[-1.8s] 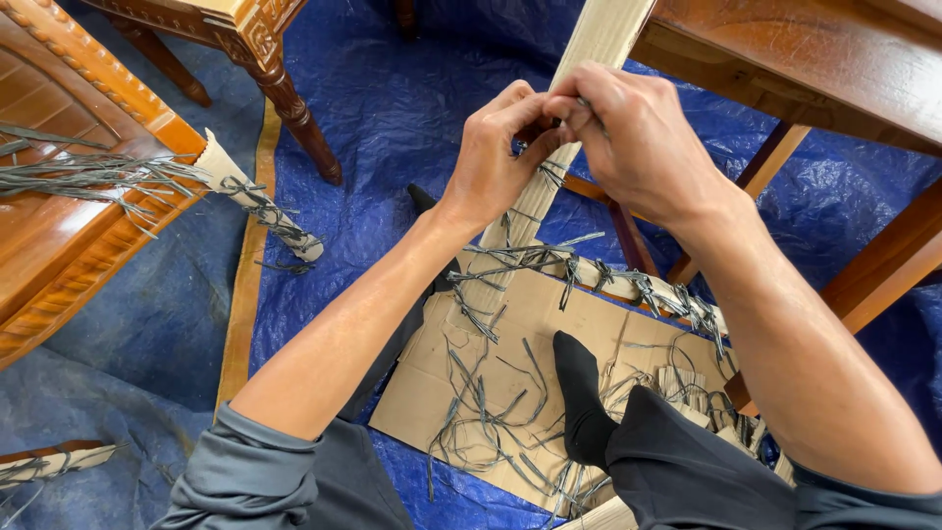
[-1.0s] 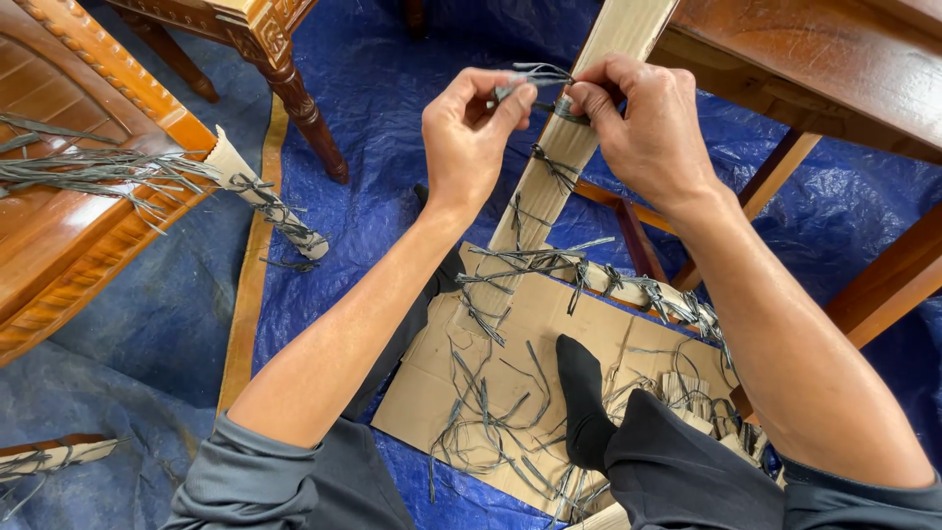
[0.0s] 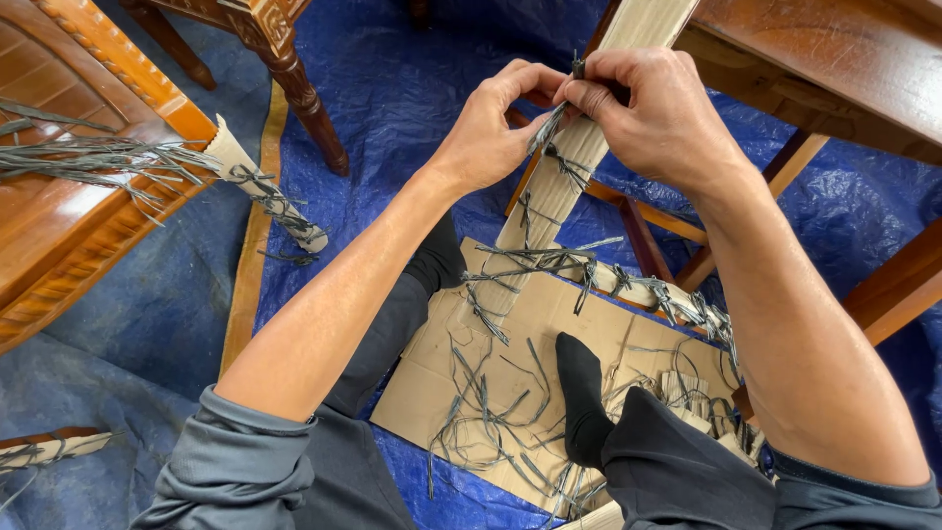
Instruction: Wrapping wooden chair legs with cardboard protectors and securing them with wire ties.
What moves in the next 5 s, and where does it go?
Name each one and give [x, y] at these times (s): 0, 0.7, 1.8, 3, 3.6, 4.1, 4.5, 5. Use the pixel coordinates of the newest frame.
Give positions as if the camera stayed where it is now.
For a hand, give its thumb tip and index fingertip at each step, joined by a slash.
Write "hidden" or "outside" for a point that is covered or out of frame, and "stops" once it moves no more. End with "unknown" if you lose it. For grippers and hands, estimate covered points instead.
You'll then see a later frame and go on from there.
grey tie strip (first): [561, 106] [568, 107] [573, 100] [562, 80] [576, 93] [570, 98] [565, 99] [560, 97]
left hand: [557, 117]/[572, 91] [565, 75]/[559, 119] [575, 84]/[566, 85] [568, 86]/[549, 87] [556, 100]/[561, 84] [564, 104]/[562, 94] [552, 102]/[553, 89] [565, 116]/[553, 104]
right hand: [572, 88]/[576, 90] [575, 101]/[581, 97] [592, 51]/[597, 48] [580, 104]/[570, 93] [573, 84]/[580, 82] [579, 90]/[584, 84] [570, 105]/[572, 95] [574, 101]/[580, 100]

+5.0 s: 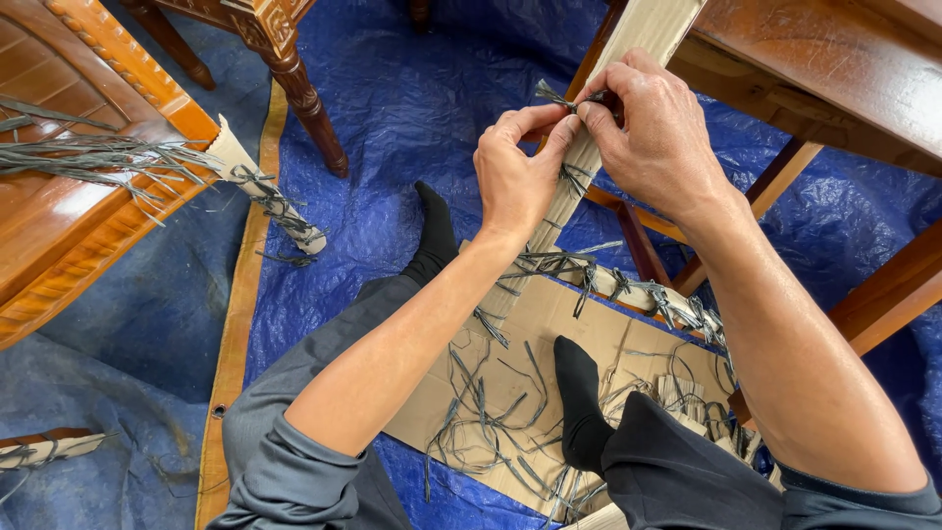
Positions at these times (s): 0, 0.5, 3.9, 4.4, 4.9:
left hand: [575, 121]/[563, 109] [583, 110]/[567, 114] [471, 444]/[466, 428] [466, 426]/[463, 419] [494, 410]/[493, 407]

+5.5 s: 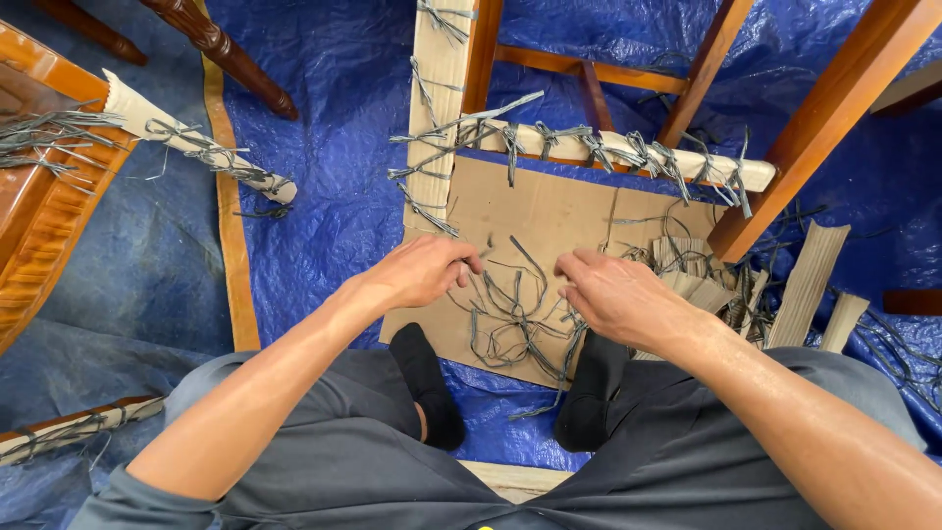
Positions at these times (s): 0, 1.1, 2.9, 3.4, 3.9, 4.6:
grey tie strip (second): [483, 268] [484, 182] outside [570, 10] [516, 50] outside
left hand: [456, 268]/[473, 269] [385, 181]/[397, 179] unknown
right hand: [560, 292]/[560, 270] [594, 188]/[580, 215] [689, 48]/[663, 67] [594, 60]/[577, 70] [541, 61]/[528, 78] outside

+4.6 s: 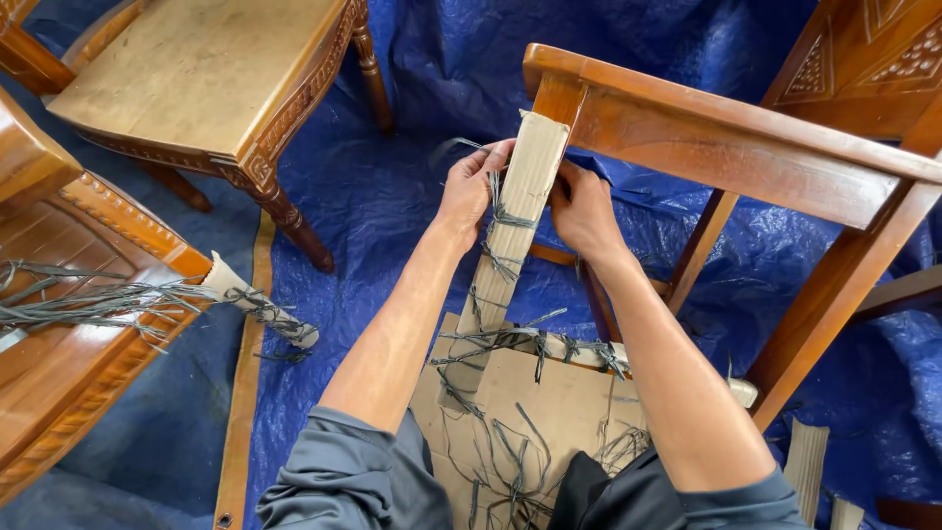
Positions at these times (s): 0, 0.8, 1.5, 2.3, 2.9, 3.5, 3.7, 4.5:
grey tie strip (second): [478, 149] [505, 153] [507, 146] [514, 158] [526, 167] [516, 154] [515, 153] [510, 129]
left hand: [501, 141]/[525, 145] [520, 174]/[521, 151] [477, 137]/[472, 123] [496, 155]/[500, 148] [513, 146]/[507, 161] [465, 121]/[489, 136] [466, 122]/[488, 139] [500, 125]/[495, 123]
right hand: [551, 181]/[543, 169] [509, 153]/[520, 163] [529, 138]/[527, 136] [525, 151]/[519, 137] [523, 161]/[525, 151] [523, 162]/[534, 165] [522, 156]/[534, 162] [499, 152]/[505, 146]

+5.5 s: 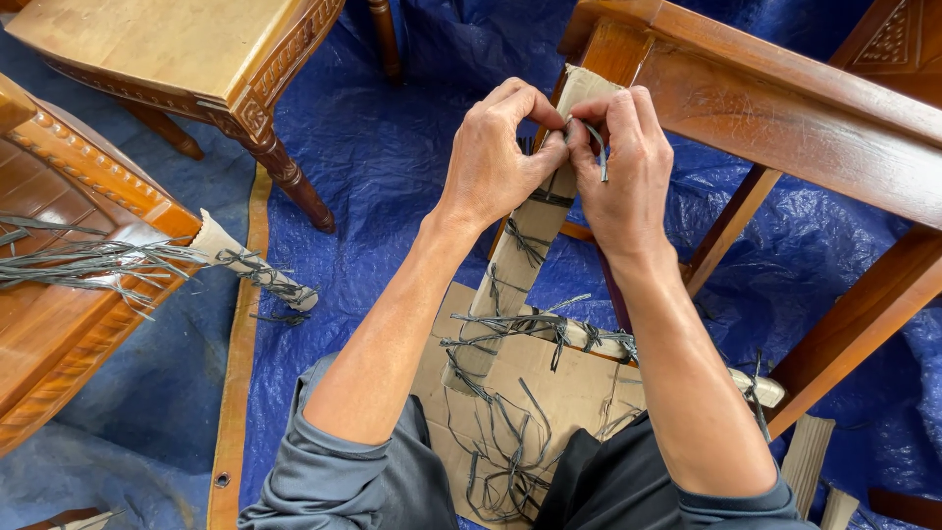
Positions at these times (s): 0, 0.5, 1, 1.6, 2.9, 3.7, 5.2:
grey tie strip (second): [571, 130] [566, 125] [562, 134] [587, 103] stops
long corrugated cardboard strip: hidden hidden hidden hidden [720, 499] [710, 500] [792, 497]
tangle of loose grey ties: [512, 462] [512, 462] [512, 462] [512, 462] [512, 462] [512, 462] [605, 455]
left hand: [559, 138]/[552, 127] [553, 126]/[560, 110] [538, 111]/[535, 116] [521, 127]/[523, 105] [536, 376]/[536, 363] outside [598, 487]/[592, 469]
right hand: [573, 123]/[583, 115] [568, 123]/[580, 120] [591, 147]/[601, 147] [736, 162]/[740, 168] [652, 515]/[675, 493] outside/[766, 525] [742, 504]/[751, 497]

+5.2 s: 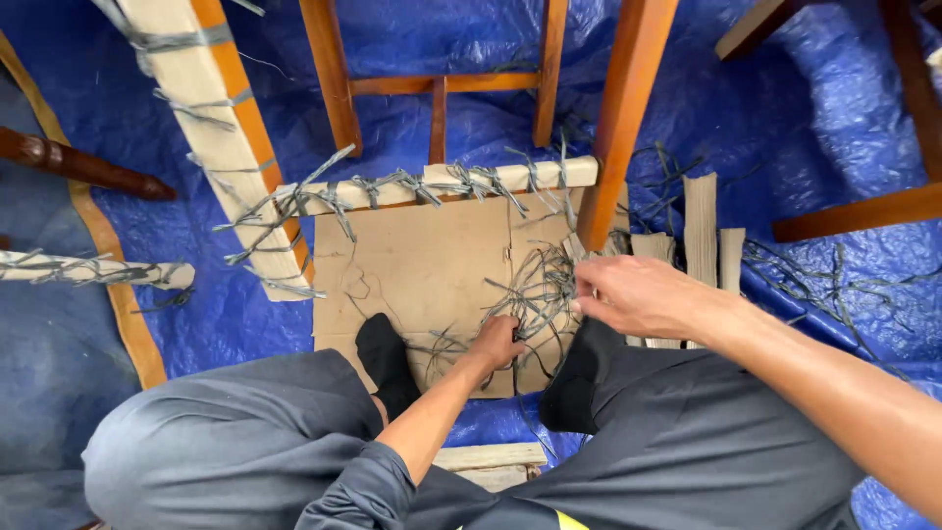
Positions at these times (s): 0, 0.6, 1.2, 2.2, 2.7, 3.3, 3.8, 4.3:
long corrugated cardboard strip: [652, 265] [652, 265] [641, 282] [636, 72] [619, 58] [608, 73] [607, 79] [610, 95]
tangle of loose grey ties: [515, 317] [551, 315] [555, 311] [550, 259] stops
left hand: [525, 346]/[516, 333] [539, 318]/[541, 289] [544, 308]/[553, 274] [636, 91]/[629, 77] [613, 70]/[596, 58] [604, 54]/[590, 48] [608, 80]/[591, 71] [610, 94]/[590, 46]
right hand: [581, 308]/[594, 298] [698, 212]/[699, 216] [640, 326]/[650, 315] [671, 56]/[659, 53] [628, 81]/[640, 53] [620, 63]/[639, 23] [619, 66]/[635, 25] [637, 70]/[641, 45]

